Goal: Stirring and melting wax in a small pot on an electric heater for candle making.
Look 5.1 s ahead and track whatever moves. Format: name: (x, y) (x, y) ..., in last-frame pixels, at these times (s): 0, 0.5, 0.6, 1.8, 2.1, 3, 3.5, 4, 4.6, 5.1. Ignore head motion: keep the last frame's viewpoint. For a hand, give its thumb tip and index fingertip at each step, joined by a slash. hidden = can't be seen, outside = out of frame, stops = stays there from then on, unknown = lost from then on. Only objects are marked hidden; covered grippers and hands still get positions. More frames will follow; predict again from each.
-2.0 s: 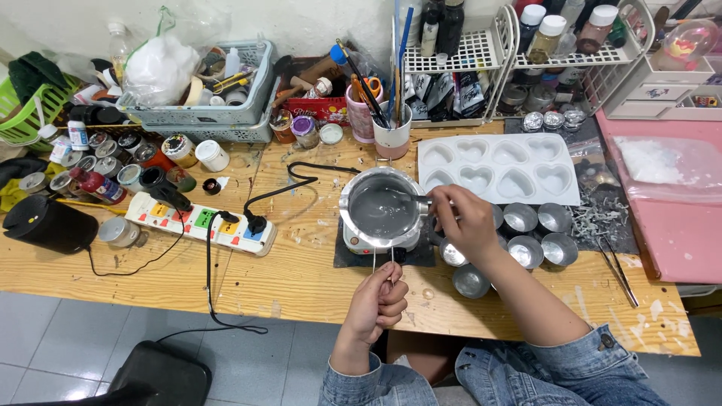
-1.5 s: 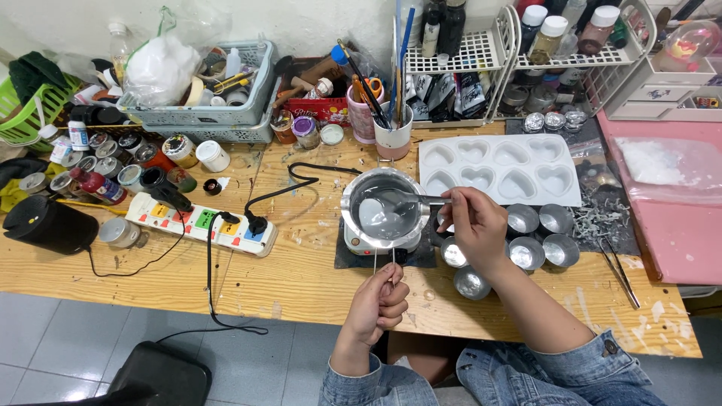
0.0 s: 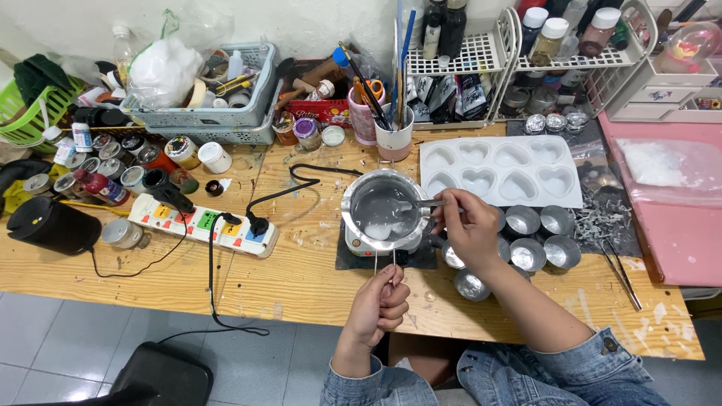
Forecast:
metal stirring spoon: (424, 204) (417, 199) (418, 202) (422, 200) (417, 200) (427, 211) (427, 206) (428, 202) (409, 196) (397, 209)
left hand: (388, 266)/(390, 283) (387, 266)/(390, 284) (388, 266)/(390, 284) (388, 266)/(390, 283) (388, 267)/(389, 283) (388, 267)/(391, 284) (387, 268)/(389, 285) (387, 268)/(389, 285) (388, 266)/(389, 283) (376, 257)/(390, 275)
right hand: (444, 198)/(436, 198) (427, 216)/(427, 210) (431, 210)/(431, 206) (441, 198)/(432, 195) (431, 211)/(431, 204) (456, 189)/(442, 197) (462, 188)/(449, 193) (455, 205)/(451, 205) (418, 210)/(412, 199) (396, 198)/(409, 198)

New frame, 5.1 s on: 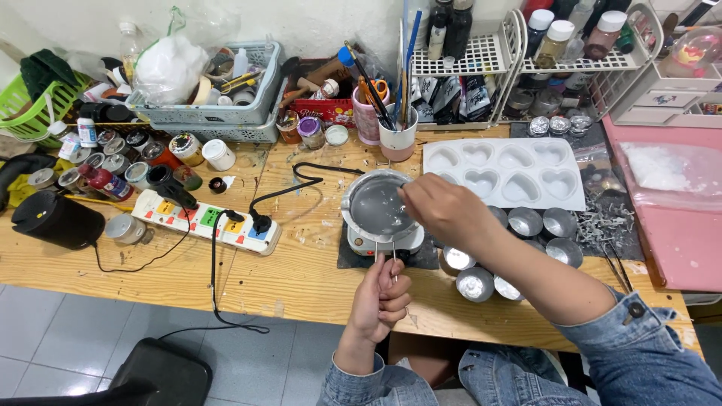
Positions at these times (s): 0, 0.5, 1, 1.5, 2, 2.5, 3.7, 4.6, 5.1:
metal stirring spoon: (403, 208) (386, 183) (369, 190) (380, 215) (380, 197) (390, 179) (406, 204) (395, 190) (364, 196)
left hand: (380, 255)/(394, 273) (373, 253)/(389, 276) (366, 253)/(376, 279) (360, 253)/(372, 277) (354, 257)/(378, 252) (357, 255)/(373, 265) (367, 256)/(386, 266) (376, 253)/(397, 270) (373, 252)/(390, 270)
right hand: (402, 196)/(414, 196) (383, 176)/(391, 175) (373, 192)/(372, 185) (404, 223)/(392, 219) (399, 199)/(385, 196) (429, 173)/(406, 174) (416, 200)/(415, 194) (372, 162)/(382, 156) (359, 184)/(360, 178)

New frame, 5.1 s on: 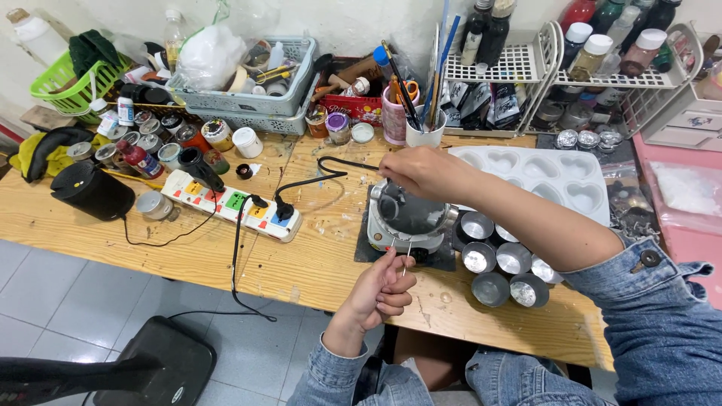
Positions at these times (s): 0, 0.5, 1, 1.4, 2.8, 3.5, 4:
metal stirring spoon: (390, 191) (401, 212) (408, 181) (422, 191) (412, 173) (440, 192) (409, 174)
left hand: (392, 247)/(408, 266) (385, 244)/(400, 262) (379, 242)/(395, 258) (378, 242)/(398, 255) (375, 242)/(392, 265) (384, 244)/(398, 268) (374, 239)/(384, 263)
right hand: (386, 178)/(387, 173) (435, 213)/(417, 214) (425, 184)/(417, 176) (407, 167)/(409, 156) (435, 171)/(422, 169) (461, 187)/(452, 184) (430, 172)/(414, 173)

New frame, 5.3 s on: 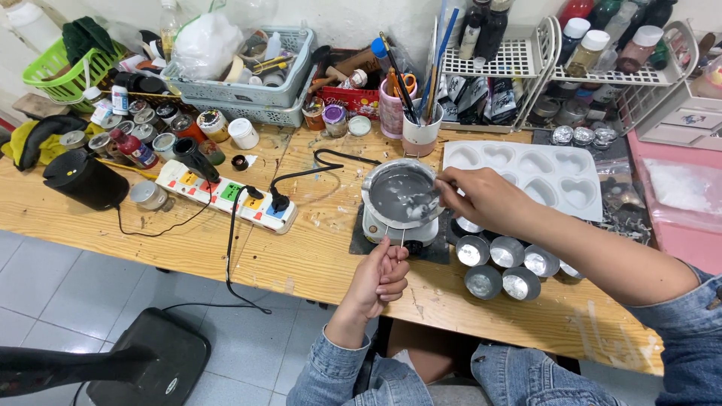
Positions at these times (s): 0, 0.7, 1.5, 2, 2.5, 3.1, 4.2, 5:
metal stirring spoon: (434, 194) (433, 201) (398, 177) (421, 180) (428, 163) (395, 182) (433, 179) (407, 165)
left hand: (384, 236)/(399, 258) (394, 239)/(411, 261) (393, 237)/(407, 264) (394, 240)/(416, 258) (385, 242)/(415, 237) (390, 241)/(406, 261) (382, 236)/(403, 247) (395, 240)/(417, 256)
right hand: (438, 189)/(437, 185) (435, 198)/(442, 191) (391, 162)/(392, 157) (422, 171)/(419, 165) (430, 147)/(437, 145) (392, 179)/(387, 175) (447, 175)/(447, 172) (401, 142)/(410, 146)

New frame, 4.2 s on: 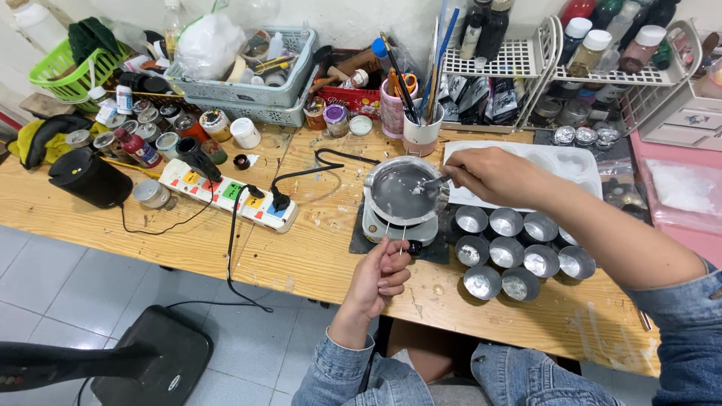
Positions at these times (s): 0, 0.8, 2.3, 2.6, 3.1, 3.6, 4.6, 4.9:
metal stirring spoon: (437, 180) (410, 166) (429, 179) (415, 166) (446, 181) (440, 175) (446, 175) (447, 190)
left hand: (385, 237)/(406, 248) (397, 240)/(420, 257) (391, 238)/(409, 255) (383, 238)/(397, 257) (392, 239)/(409, 257) (401, 240)/(422, 258) stops
right hand: (450, 176)/(450, 173) (405, 143)/(414, 147) (446, 178)/(433, 175) (438, 162)/(422, 162) (458, 167)/(460, 172) (455, 180)/(450, 175) (454, 186)/(457, 177) (448, 190)/(456, 183)

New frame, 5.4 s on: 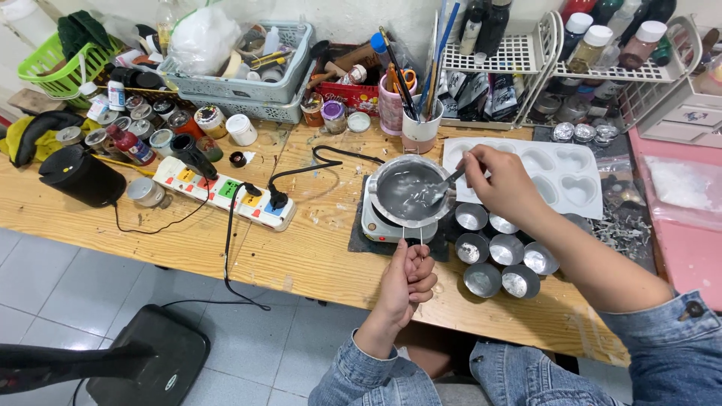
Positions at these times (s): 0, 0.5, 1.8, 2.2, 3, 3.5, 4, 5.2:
right hand: (463, 159)/(462, 166) (463, 173)/(452, 176) (454, 185)/(453, 182) (466, 168)/(455, 182) (462, 175)/(452, 189) (464, 179)/(462, 177) (469, 179)/(455, 186) (482, 166)/(465, 177)

